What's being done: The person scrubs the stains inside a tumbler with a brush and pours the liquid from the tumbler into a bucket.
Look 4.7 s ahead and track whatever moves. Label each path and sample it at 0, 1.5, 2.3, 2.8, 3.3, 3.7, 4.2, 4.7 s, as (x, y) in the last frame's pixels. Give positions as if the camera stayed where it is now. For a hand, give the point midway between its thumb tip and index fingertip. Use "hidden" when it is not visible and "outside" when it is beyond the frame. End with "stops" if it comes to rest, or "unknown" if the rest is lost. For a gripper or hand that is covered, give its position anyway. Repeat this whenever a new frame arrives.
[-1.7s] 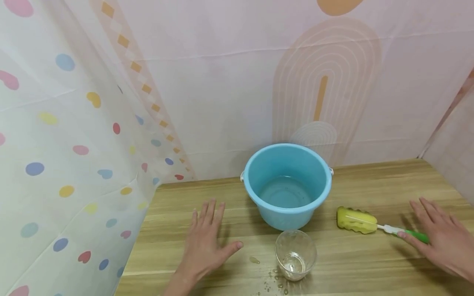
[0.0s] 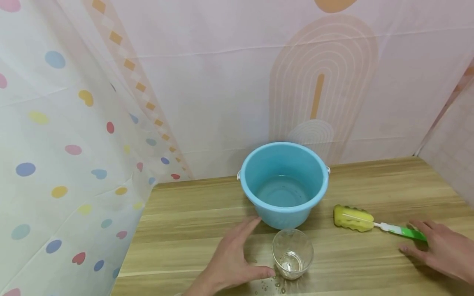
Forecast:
yellow sponge brush with green and white handle: (383, 226) (384, 225) (384, 222) (385, 223) (392, 220) (397, 215) (400, 211) (407, 205)
left hand: (257, 241) (283, 253) stops
right hand: (392, 233) (403, 234) (406, 234) (409, 234) (415, 230) (420, 225) (422, 221) (424, 216)

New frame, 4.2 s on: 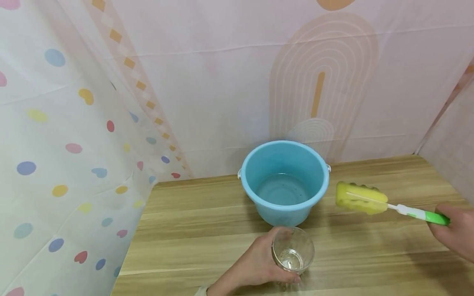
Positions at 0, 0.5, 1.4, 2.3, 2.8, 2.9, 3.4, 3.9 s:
yellow sponge brush with green and white handle: (401, 209) (407, 203) (397, 207) (385, 216) (366, 223) (361, 224) (344, 232) (329, 230)
right hand: (422, 219) (424, 214) (416, 215) (405, 219) (387, 223) (384, 223) (361, 218) (352, 207)

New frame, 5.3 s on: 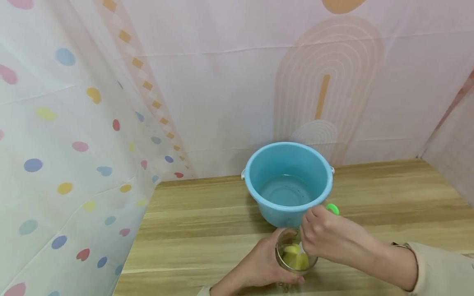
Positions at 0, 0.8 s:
right hand: (314, 223) (293, 220)

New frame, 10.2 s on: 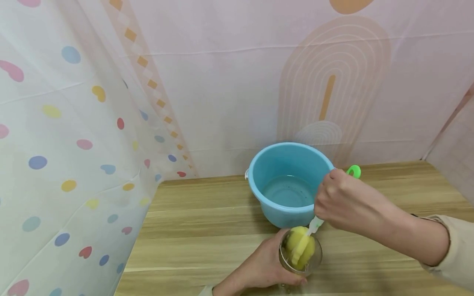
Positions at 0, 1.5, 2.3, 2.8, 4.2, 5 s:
yellow sponge brush with green and white handle: (314, 226) (314, 236) (323, 220) (332, 225) (328, 215) (331, 229)
right hand: (335, 192) (343, 203) (351, 189) (363, 190) (357, 186) (368, 192)

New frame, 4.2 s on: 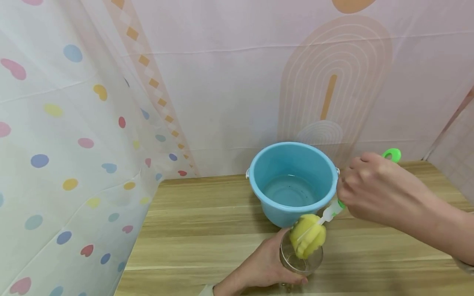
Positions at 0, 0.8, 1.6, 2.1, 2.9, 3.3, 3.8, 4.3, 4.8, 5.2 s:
yellow sponge brush with green and white handle: (329, 214) (332, 228) (330, 215) (349, 216) (367, 220) (370, 222) (376, 226) (384, 225) (403, 221) (411, 211)
right hand: (358, 185) (369, 191) (361, 189) (381, 194) (398, 203) (397, 209) (399, 219) (405, 225) (418, 226) (422, 225)

